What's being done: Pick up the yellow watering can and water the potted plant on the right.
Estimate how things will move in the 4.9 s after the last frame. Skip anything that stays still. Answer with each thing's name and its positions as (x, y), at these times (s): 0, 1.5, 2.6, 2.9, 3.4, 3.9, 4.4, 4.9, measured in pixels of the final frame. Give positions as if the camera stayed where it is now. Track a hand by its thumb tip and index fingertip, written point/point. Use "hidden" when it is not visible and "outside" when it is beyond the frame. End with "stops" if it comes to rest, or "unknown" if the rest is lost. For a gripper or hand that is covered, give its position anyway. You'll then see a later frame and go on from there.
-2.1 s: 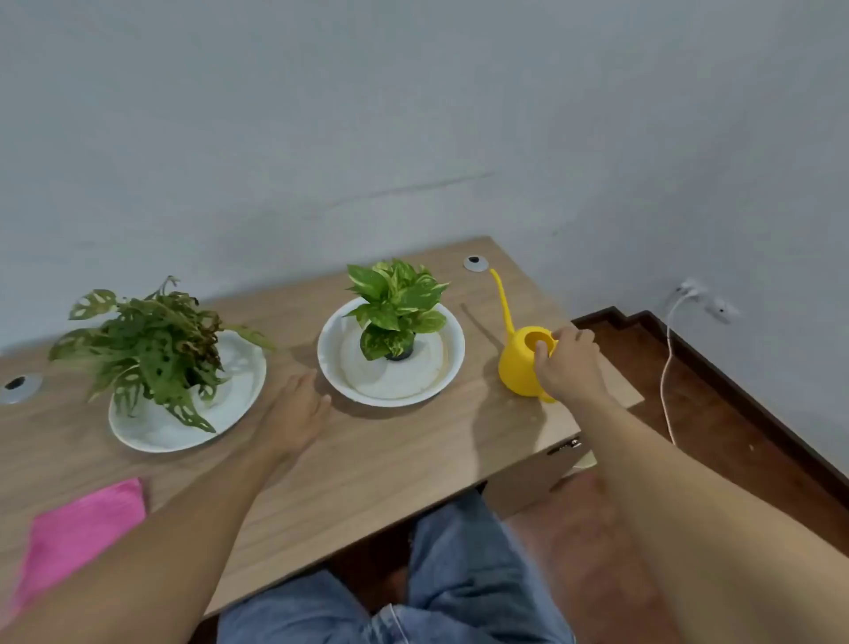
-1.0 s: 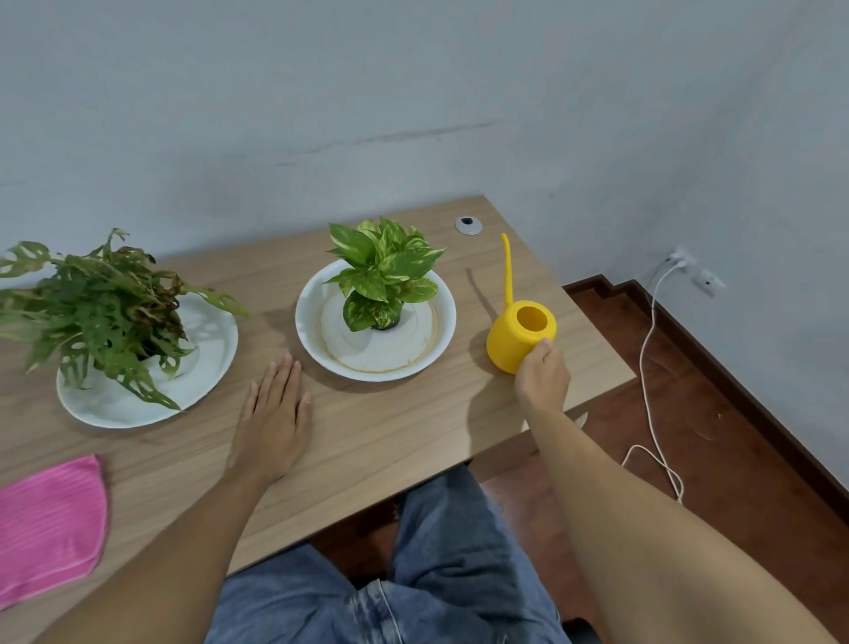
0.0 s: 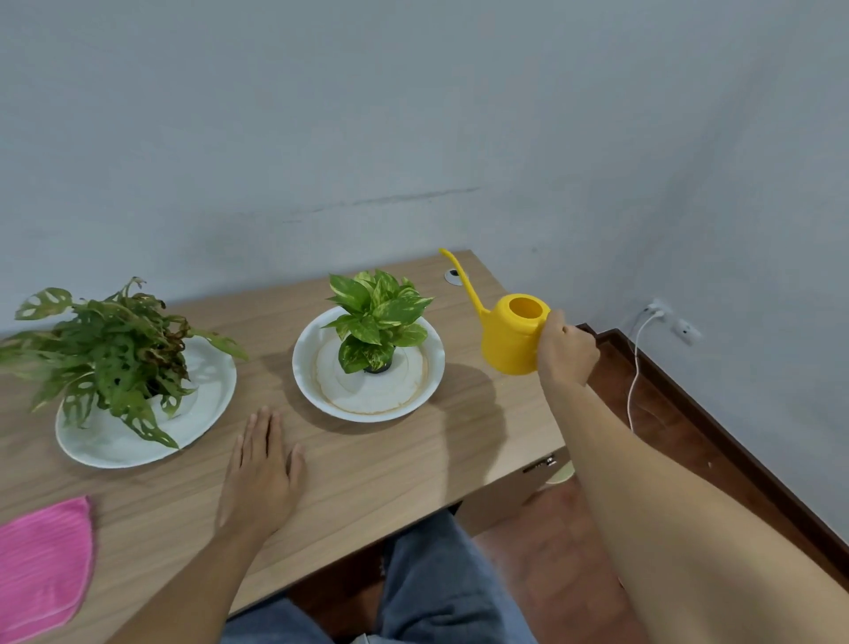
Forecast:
yellow watering can: (515, 335) (497, 296) (505, 287) (486, 288) (514, 281) (495, 266) (513, 279) (502, 277)
left hand: (294, 450)/(270, 420) (291, 456)/(257, 428) (290, 456)/(259, 426) (300, 462)/(264, 427) (320, 465)/(298, 416) (321, 466)/(297, 417) (320, 466)/(298, 416) (296, 462)/(280, 424)
right hand: (565, 318)/(547, 345) (534, 254)/(546, 282) (541, 246)/(553, 272) (518, 242)/(536, 266) (544, 233)/(565, 258) (520, 218)/(543, 240) (540, 233)/(564, 255) (533, 233)/(552, 256)

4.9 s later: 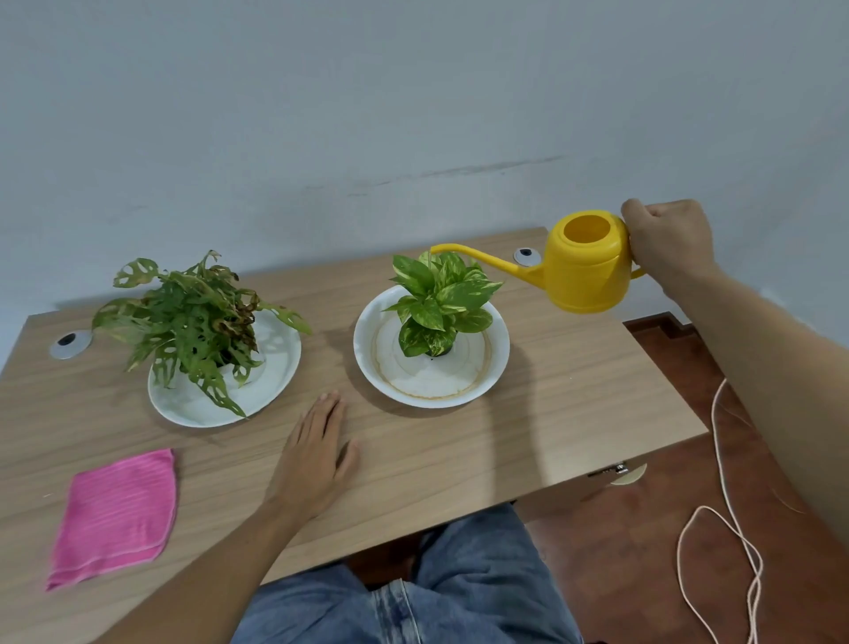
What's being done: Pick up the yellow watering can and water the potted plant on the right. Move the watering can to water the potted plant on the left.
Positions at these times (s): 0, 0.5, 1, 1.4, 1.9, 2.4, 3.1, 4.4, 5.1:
yellow watering can: (586, 263) (521, 250) (419, 241) (346, 238) (305, 243) (353, 230) (334, 246) (474, 369) (566, 400)
left hand: (352, 440)/(339, 400) (273, 468)/(263, 430) (257, 480)/(246, 435) (254, 479)/(239, 435) (253, 478)/(239, 435) (253, 480)/(239, 435) (254, 479)/(239, 435) (261, 477)/(254, 436) (374, 441)/(364, 399)
right hand: (630, 212)/(653, 241) (557, 192)/(582, 226) (446, 174)/(461, 208) (362, 168)/(391, 206) (318, 174)/(341, 203) (365, 164)/(398, 196) (355, 183)/(384, 220) (508, 326)/(527, 360) (621, 391)/(609, 413)

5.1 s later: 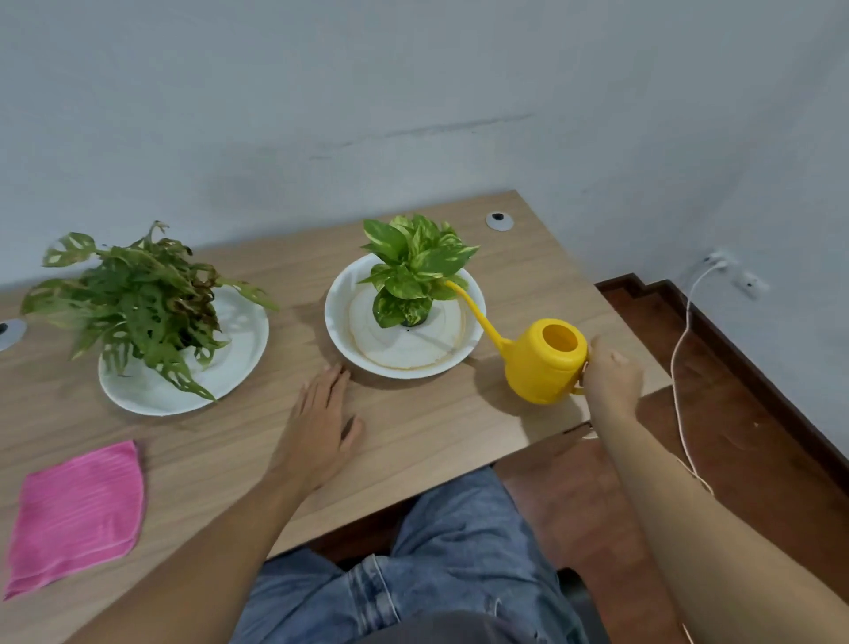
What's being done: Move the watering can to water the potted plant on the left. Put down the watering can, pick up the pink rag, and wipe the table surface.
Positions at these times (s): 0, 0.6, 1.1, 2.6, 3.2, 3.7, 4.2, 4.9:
yellow watering can: (545, 363) (567, 351) (564, 350) hidden hidden hidden hidden hidden
pink rag: (78, 513) (78, 513) (78, 513) (87, 512) (115, 481) (157, 482) (134, 446) (227, 454)
left hand: (355, 416)/(342, 374) (359, 416)/(345, 371) (359, 416)/(345, 370) (23, 526)/(11, 486) (15, 535)/(3, 494) (25, 526)/(10, 491) (39, 472)/(38, 435) (65, 472)/(47, 436)
right hand: (597, 350)/(587, 373) (619, 351)/(590, 377) (606, 348)/(613, 335) (94, 496)/(75, 475) (49, 510)/(30, 470) (100, 510)/(77, 470) (75, 469)/(76, 423) (182, 478)/(164, 432)

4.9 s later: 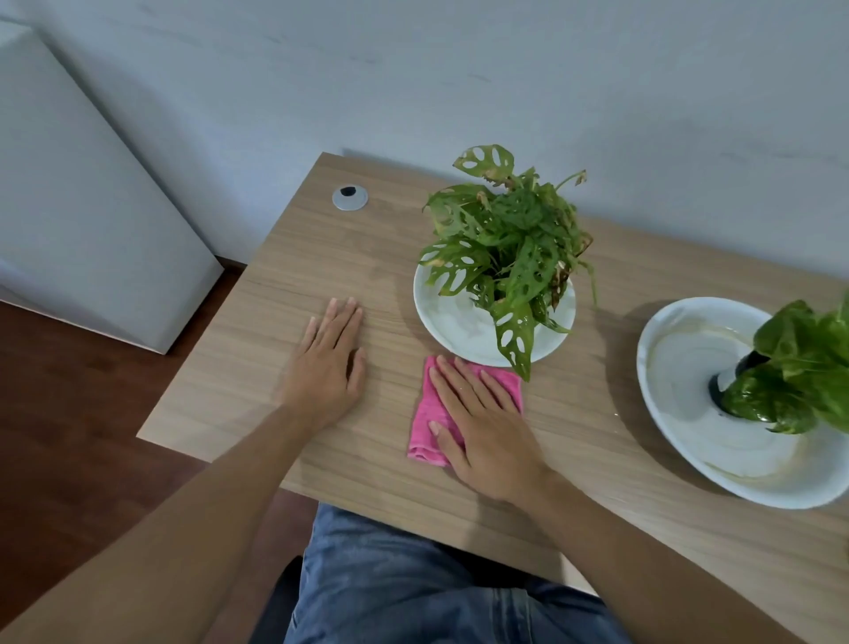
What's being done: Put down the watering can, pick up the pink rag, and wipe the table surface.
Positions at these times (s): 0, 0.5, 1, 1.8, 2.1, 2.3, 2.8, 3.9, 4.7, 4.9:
pink rag: (464, 412) (431, 382) (516, 423) (582, 399) (575, 420) (590, 396) (585, 396) (593, 341) (606, 411) (589, 361)
left hand: (359, 350)/(356, 308) (402, 337)/(395, 304) (414, 351)/(394, 303) (464, 404)/(485, 367) (499, 406)/(506, 362) stops
right hand: (438, 419)/(441, 366) (404, 383)/(413, 337) (487, 428)/(497, 376) (559, 391)/(591, 359) (541, 422)/(564, 375) (565, 394)/(594, 356) (556, 394)/(582, 350) (567, 335)/(591, 302) (578, 418)/(584, 364) (554, 358)/(565, 318)

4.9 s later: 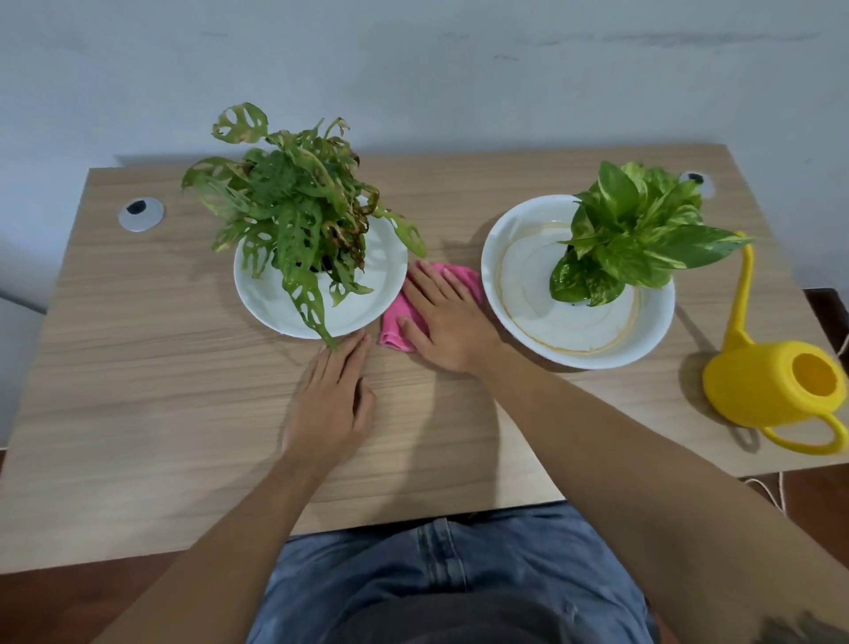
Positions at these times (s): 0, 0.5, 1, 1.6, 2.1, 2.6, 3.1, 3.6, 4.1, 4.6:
pink rag: (431, 307) (520, 399) (436, 306) (354, 391) (312, 400) (231, 373) (287, 394) (435, 330) (525, 399) (483, 387)
left hand: (361, 381)/(361, 334) (363, 384)/(361, 337) (364, 384)/(362, 337) (236, 393)/(242, 351) (165, 400)/(156, 353) (149, 399)/(145, 353) (151, 402)/(148, 354) (307, 401)/(303, 359) (356, 391)/(346, 344) (342, 389)/(342, 348)
right hand: (402, 315)/(404, 271) (502, 414)/(492, 356) (410, 312)/(416, 267) (327, 403)/(331, 348) (290, 420)/(273, 364) (203, 391)/(194, 341) (259, 412)/(248, 360) (414, 336)/(420, 288) (504, 410)/(494, 355) (461, 400)/(450, 347)

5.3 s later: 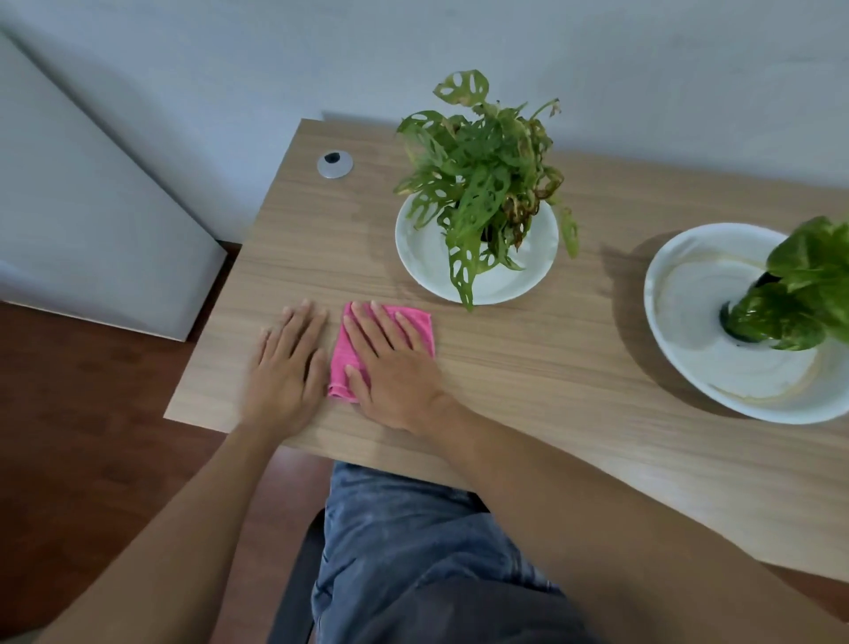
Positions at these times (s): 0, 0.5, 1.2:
left hand: (318, 350)/(319, 309) (326, 336)/(320, 312) (547, 365)/(547, 312)
right hand: (355, 368)/(356, 317) (399, 363)/(399, 317) (579, 363)/(591, 319)

